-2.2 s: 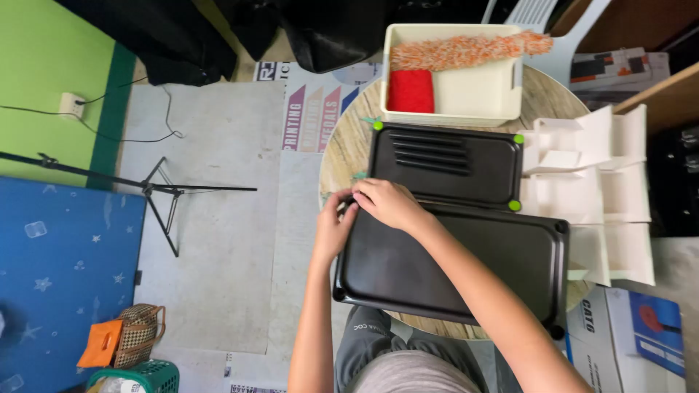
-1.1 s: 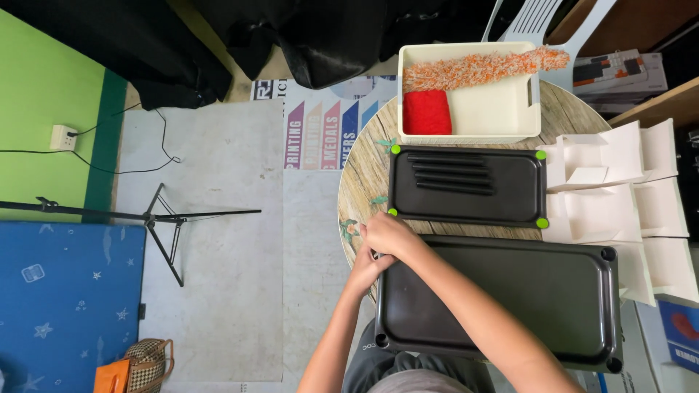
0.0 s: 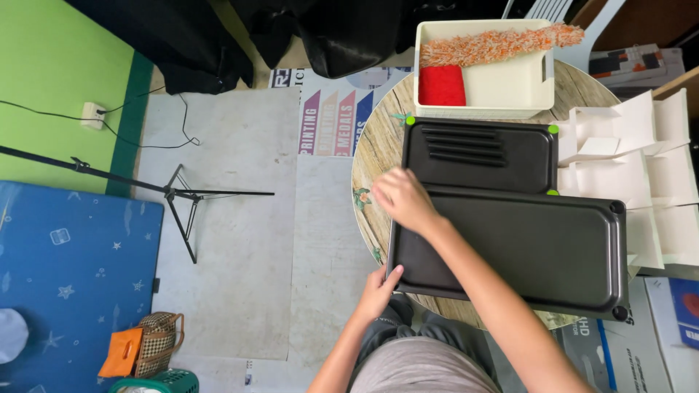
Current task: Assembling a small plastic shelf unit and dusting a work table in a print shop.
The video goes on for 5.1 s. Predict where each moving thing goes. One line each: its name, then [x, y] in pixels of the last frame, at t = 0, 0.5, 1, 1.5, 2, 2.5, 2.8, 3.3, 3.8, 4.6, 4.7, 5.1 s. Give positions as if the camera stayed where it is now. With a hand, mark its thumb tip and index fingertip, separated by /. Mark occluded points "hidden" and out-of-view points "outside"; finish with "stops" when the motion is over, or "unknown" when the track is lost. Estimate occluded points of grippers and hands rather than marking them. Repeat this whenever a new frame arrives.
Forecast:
black plastic shelf tray with corner sockets: [508, 252] [498, 250] [507, 244] [522, 250] [518, 259] [519, 256] [534, 261] [474, 226] [474, 231] [466, 227] stops
left hand: [400, 269]/[397, 278] [354, 276]/[380, 268] [358, 259]/[384, 243] [416, 251]/[400, 221] [413, 251]/[400, 230] [408, 236]/[400, 216] [449, 251]/[445, 226] [609, 287]/[621, 264] [631, 282]/[627, 278] [615, 282]/[618, 269] [607, 308]/[618, 284] [582, 306]/[604, 286]
right hand: [375, 188]/[379, 190] [341, 280]/[362, 277] [354, 248]/[366, 250] [383, 233]/[364, 231] [395, 222]/[374, 209] [365, 253]/[367, 234] [407, 253]/[406, 235] [558, 252]/[571, 239] [547, 258]/[550, 245] [556, 259]/[540, 247] [559, 268]/[542, 253] [539, 287]/[533, 266]

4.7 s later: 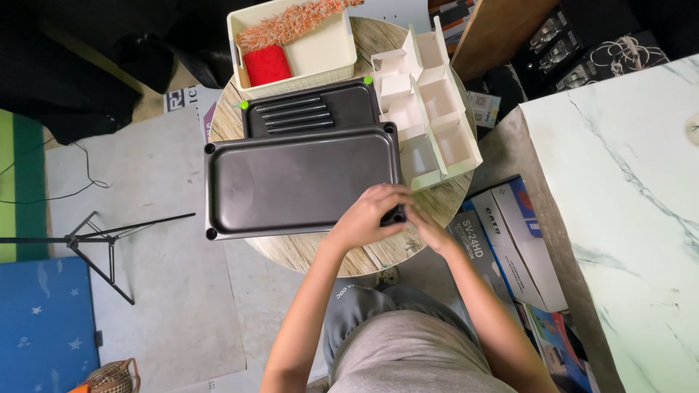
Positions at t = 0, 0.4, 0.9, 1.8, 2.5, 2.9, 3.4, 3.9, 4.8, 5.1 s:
black plastic shelf tray with corner sockets: [303, 181] [305, 180] [304, 181] [297, 182] [306, 194] [294, 193] [295, 202] [298, 206] [351, 216] [351, 216]
left hand: [405, 224]/[411, 201] [397, 229]/[406, 206] [394, 229]/[399, 201] [407, 207]/[411, 190] [357, 142]/[350, 136] [353, 137]/[345, 142] [351, 140]/[342, 145] [354, 143]/[346, 147] [321, 140]/[320, 119] [322, 136]/[327, 122]
right hand: [409, 206]/[403, 196] [399, 227]/[394, 209] [402, 214]/[394, 196] [382, 194]/[384, 188] [361, 114]/[380, 134] [350, 100]/[359, 105] [352, 105]/[365, 74] [347, 105]/[359, 74] [358, 147]/[357, 137] [362, 159]/[360, 152]

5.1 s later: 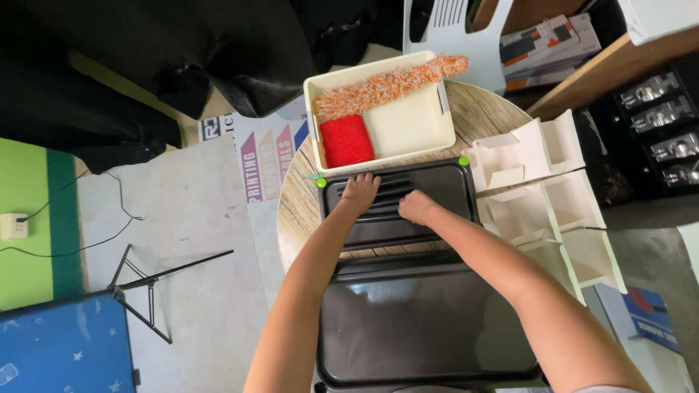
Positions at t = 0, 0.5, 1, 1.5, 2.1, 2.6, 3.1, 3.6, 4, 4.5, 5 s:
black plastic shelf tray with corner sockets: [431, 330] [431, 330] [431, 330] [431, 330] [431, 330] [431, 343] [444, 341] [445, 344] [443, 349] [446, 335] [426, 350]
black shelf tube: [380, 180] [377, 194] [346, 199] [246, 338] [264, 311] [295, 280] [280, 342] [288, 327] [288, 325] [287, 314] [272, 315]
black shelf tube: [388, 215] [385, 225] [385, 241] outside outside outside outside outside outside outside outside
left hand: [370, 194]/[375, 179] [369, 210]/[369, 193] [353, 211]/[355, 204] [284, 319]/[269, 315] [294, 300]/[284, 297] [311, 300]/[288, 271] [317, 291]/[305, 278] [320, 297]/[308, 291] [317, 301]/[302, 285] [318, 290]/[302, 276] [311, 339]/[293, 315]
right hand: [414, 220]/[412, 212] [416, 215]/[413, 210] [398, 231]/[394, 215] [371, 276]/[359, 264] [314, 331]/[314, 305] [305, 294]/[297, 274] [263, 334]/[264, 304] [272, 319]/[292, 315] [268, 316]/[289, 316] [266, 303]/[279, 298] outside/[369, 378]

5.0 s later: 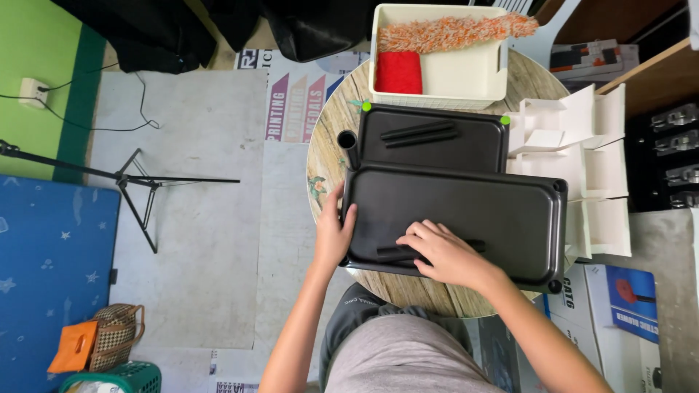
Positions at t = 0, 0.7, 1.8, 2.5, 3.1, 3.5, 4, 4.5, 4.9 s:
black plastic shelf tray with corner sockets: [453, 227] [469, 220] [466, 227] [459, 208] stops
black shelf tube: [430, 250] [349, 244] [337, 256] [336, 253] [334, 223] stops
black shelf tube: [422, 140] [422, 140] [422, 140] [422, 140] [422, 140] [422, 140] [422, 140] [505, 101] outside
black shelf tube: [417, 131] [417, 131] [417, 131] [417, 131] [417, 131] [417, 131] [419, 129] [476, 118] [651, 57]
left hand: [354, 205]/[342, 182] [326, 228]/[353, 222] [350, 242]/[351, 224] [345, 270]/[333, 219] [430, 220]/[431, 165] [456, 127]/[446, 111] [414, 148]/[419, 128] [474, 130]/[469, 115] [532, 132]/[521, 115]
right hand: [414, 263]/[399, 241] [337, 238]/[348, 243] [325, 255]/[344, 255] [341, 262]/[337, 245] [441, 192]/[438, 170] [474, 130]/[476, 123] [452, 163]/[450, 155] [478, 119]/[470, 122] [579, 127]/[577, 113]

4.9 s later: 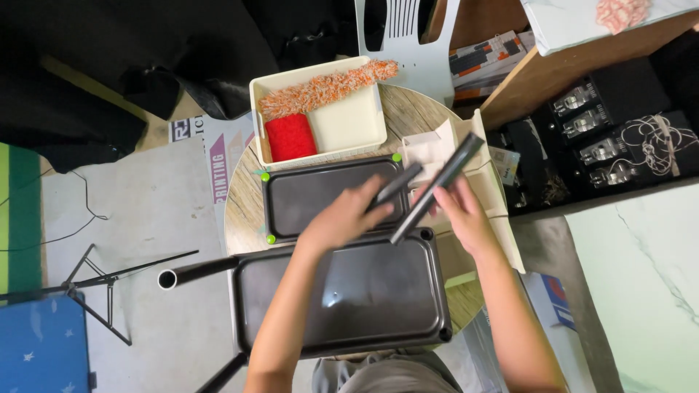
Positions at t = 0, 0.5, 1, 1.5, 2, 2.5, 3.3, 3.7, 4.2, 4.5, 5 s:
black plastic shelf tray with corner sockets: [340, 295] [340, 295] [322, 282] [324, 278] [328, 279] [333, 282] [326, 277] [330, 280] [332, 286] stops
black shelf tube: [437, 188] [469, 215] [428, 207] [414, 207] [423, 208] [425, 209] [423, 209] [425, 212] [430, 212] [446, 213] [446, 213]
black shelf tube: [393, 188] [372, 305] [386, 344] [386, 344] [386, 344] [386, 344] [386, 344] [386, 344] [386, 344] [404, 352] [494, 380]
left hand: [390, 211]/[382, 192] [389, 283]/[385, 256] [415, 219]/[402, 200] [414, 216]/[406, 203] [420, 221]/[408, 206] [423, 225]/[411, 215] [413, 220]/[405, 203] [420, 223]/[405, 207] [413, 231]/[404, 206] [413, 309]/[405, 284] [477, 336]/[464, 306]
right hand: [436, 190]/[432, 176] [455, 217]/[460, 204] [418, 215]/[415, 205] [402, 205]/[407, 186] [401, 187]/[411, 200] [410, 213]/[417, 215] [411, 179]/[417, 197] [403, 200]/[416, 208] [408, 210]/[413, 205] [446, 243]/[451, 222] [444, 335]/[443, 295]

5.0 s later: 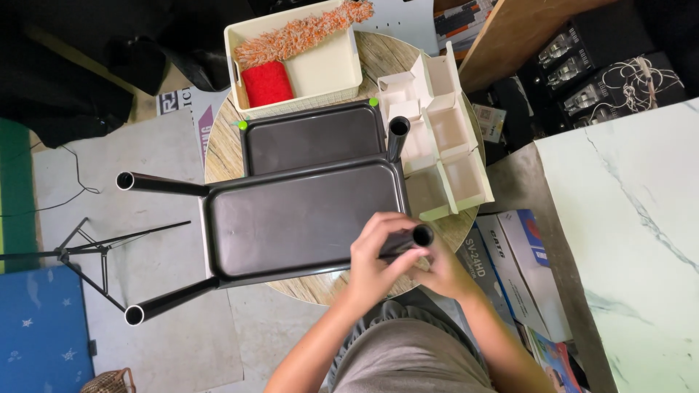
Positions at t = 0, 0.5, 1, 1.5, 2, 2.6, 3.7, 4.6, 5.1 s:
black shelf tube: [402, 242] [461, 259] [423, 284] [429, 261] [430, 266] [430, 265] [403, 255] hidden hidden
left hand: [425, 251]/[414, 224] [413, 266]/[412, 236] [405, 263]/[409, 247] [410, 259]/[403, 247] [411, 263]/[404, 253] [410, 263]/[405, 250] [386, 240]/[391, 232] [328, 132]/[321, 115] [318, 131]/[320, 125]
right hand: [404, 263]/[405, 228] [440, 245]/[449, 249] [398, 269]/[415, 271] [407, 249]/[422, 249] [404, 258]/[412, 259] [405, 253]/[418, 261] [393, 268]/[424, 264] [350, 131]/[350, 118] [361, 123]/[356, 116]

